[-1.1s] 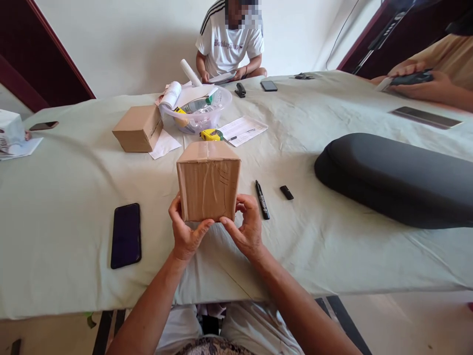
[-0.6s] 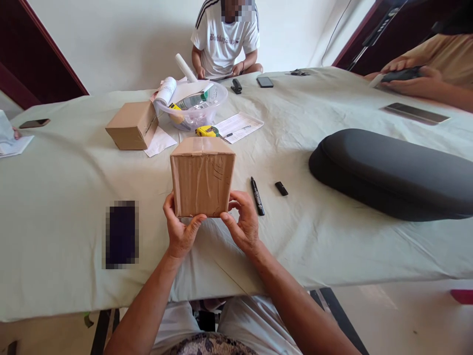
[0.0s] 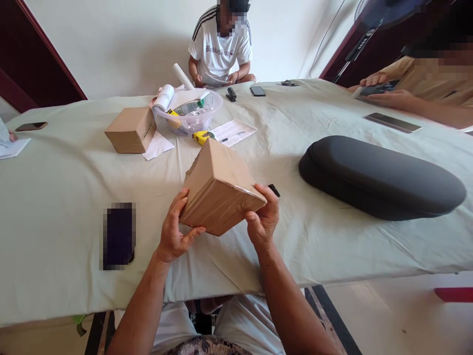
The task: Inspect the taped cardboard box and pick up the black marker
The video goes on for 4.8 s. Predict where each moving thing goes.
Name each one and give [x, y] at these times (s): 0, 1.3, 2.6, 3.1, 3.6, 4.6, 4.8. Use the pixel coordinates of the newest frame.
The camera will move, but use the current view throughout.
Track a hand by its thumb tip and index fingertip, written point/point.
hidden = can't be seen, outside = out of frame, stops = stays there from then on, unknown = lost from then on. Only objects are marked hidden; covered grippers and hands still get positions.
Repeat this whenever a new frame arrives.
taped cardboard box: [220, 188] [193, 181] [190, 178] [194, 175] [195, 175] [213, 186] [209, 184]
left hand: [203, 228]/[187, 199] [180, 210]/[156, 186] [194, 209]/[170, 185] [192, 208]/[178, 187] [191, 208]/[180, 188] [184, 213]/[186, 197] [183, 213]/[185, 197]
right hand: [246, 213]/[255, 186] [216, 208]/[215, 209] [197, 218]/[202, 218] [204, 211]/[211, 218] [220, 205]/[228, 190] [246, 205]/[244, 185] [245, 202]/[239, 188]

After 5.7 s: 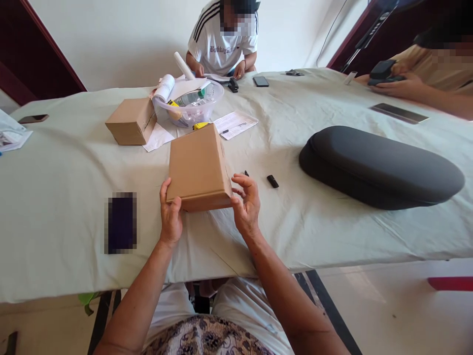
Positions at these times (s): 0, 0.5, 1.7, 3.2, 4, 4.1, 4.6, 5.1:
left hand: [178, 198]/[171, 180] [181, 202]/[172, 182] [192, 201]/[164, 178] [196, 203]/[181, 184] [195, 202]/[167, 180] [197, 204]/[167, 180] [190, 201]/[172, 179] [168, 194]/[175, 182]
right hand: [230, 196]/[233, 183] [233, 200]/[228, 180] [207, 203]/[228, 172] [211, 209]/[216, 177] [198, 211]/[200, 193] [199, 210]/[200, 193] [202, 206]/[209, 188] [245, 179]/[246, 179]

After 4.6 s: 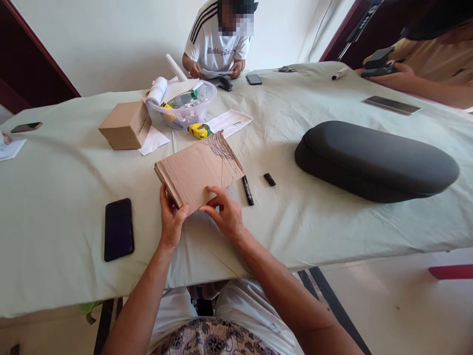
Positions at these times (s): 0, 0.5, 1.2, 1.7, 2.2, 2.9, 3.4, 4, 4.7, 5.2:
taped cardboard box: [198, 173] [196, 171] [200, 177] [185, 179] [192, 172] [192, 177] [195, 173] [194, 174] [190, 169] [194, 170]
left hand: [186, 204]/[167, 182] [163, 198]/[170, 185] [164, 200]/[171, 187] [149, 197]/[157, 189] [175, 198]/[147, 180] [186, 200]/[149, 184] [164, 197]/[156, 191] [164, 197]/[160, 191] [168, 202]/[164, 200] [192, 200]/[156, 186]
right hand: [198, 208]/[205, 189] [240, 179]/[242, 178] [243, 181]/[242, 189] [228, 188]/[225, 182] [215, 195]/[237, 168] [209, 197]/[235, 173] [236, 187]/[237, 173] [231, 185]/[229, 178] [229, 192]/[226, 193] [209, 194]/[232, 181]

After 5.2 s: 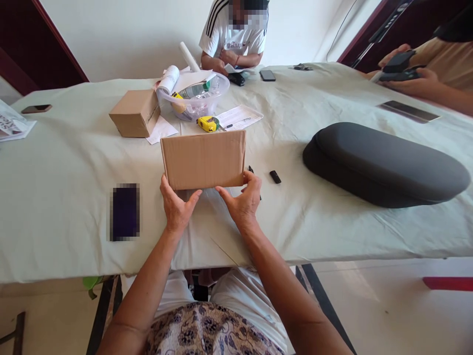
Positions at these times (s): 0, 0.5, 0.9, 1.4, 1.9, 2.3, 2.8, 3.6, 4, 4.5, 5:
taped cardboard box: [203, 161] [200, 160] [203, 167] [202, 166] [203, 161] [200, 160] [191, 166] [188, 169] [188, 169] [219, 163] [220, 167]
left hand: [198, 190]/[164, 174] [193, 187]/[160, 173] [178, 184]/[164, 173] [174, 188]/[167, 180] [175, 186]/[168, 178] [178, 186]/[167, 175] [177, 202]/[153, 172] [173, 186]/[162, 159] [167, 188]/[161, 160] [200, 202]/[175, 175] [213, 205]/[181, 166]
right hand: [216, 185]/[240, 175] [223, 183]/[237, 173] [243, 179]/[239, 171] [222, 190]/[229, 184] [231, 183]/[237, 172] [232, 182]/[236, 176] [218, 185]/[206, 180] [205, 182]/[203, 180] [218, 180]/[210, 178] [204, 192]/[201, 189] [206, 184]/[214, 178]

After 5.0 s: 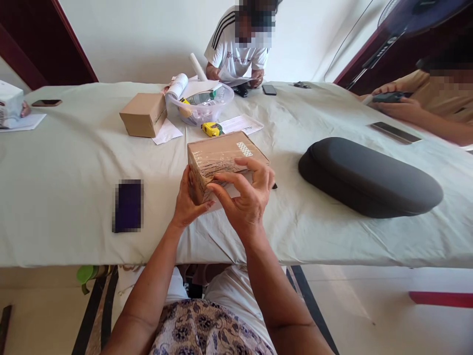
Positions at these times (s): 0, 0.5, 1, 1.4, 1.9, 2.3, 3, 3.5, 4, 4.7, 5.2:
taped cardboard box: [224, 167] [223, 160] [217, 168] [219, 168] [217, 168] [219, 168] [227, 167] [223, 166] [212, 163] stops
black marker: hidden hidden hidden hidden hidden hidden hidden hidden hidden [267, 192] [209, 208]
left hand: [215, 202]/[187, 164] [199, 189]/[187, 167] [207, 196]/[187, 169] [197, 186]/[187, 171] [198, 185]/[187, 172] [201, 187]/[189, 171] [208, 190]/[198, 171] [208, 192]/[195, 171] [196, 186]/[183, 167] [198, 186]/[187, 169] [198, 186]/[187, 169]
right hand: [211, 180]/[219, 175] [247, 181]/[258, 168] [229, 195]/[249, 175] [234, 194]/[247, 177] [233, 194]/[245, 179] [234, 194]/[248, 180] [215, 187]/[259, 175] [221, 187]/[255, 174] [249, 180]/[243, 171] [243, 204]/[262, 190] [203, 212]/[202, 207]

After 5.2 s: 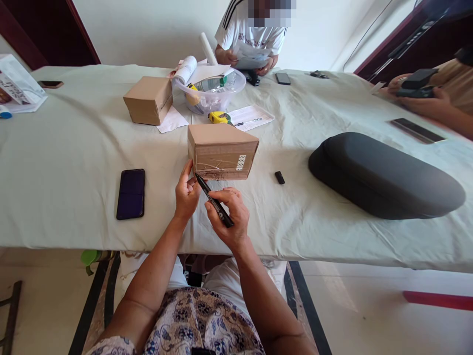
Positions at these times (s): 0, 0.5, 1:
black marker: [214, 200] [225, 201] [278, 169]
left hand: [203, 177]/[192, 159] [192, 175]/[193, 161] [178, 174]/[191, 165]
right hand: [208, 203]/[207, 198] [220, 197]/[219, 197] [266, 173]/[272, 165]

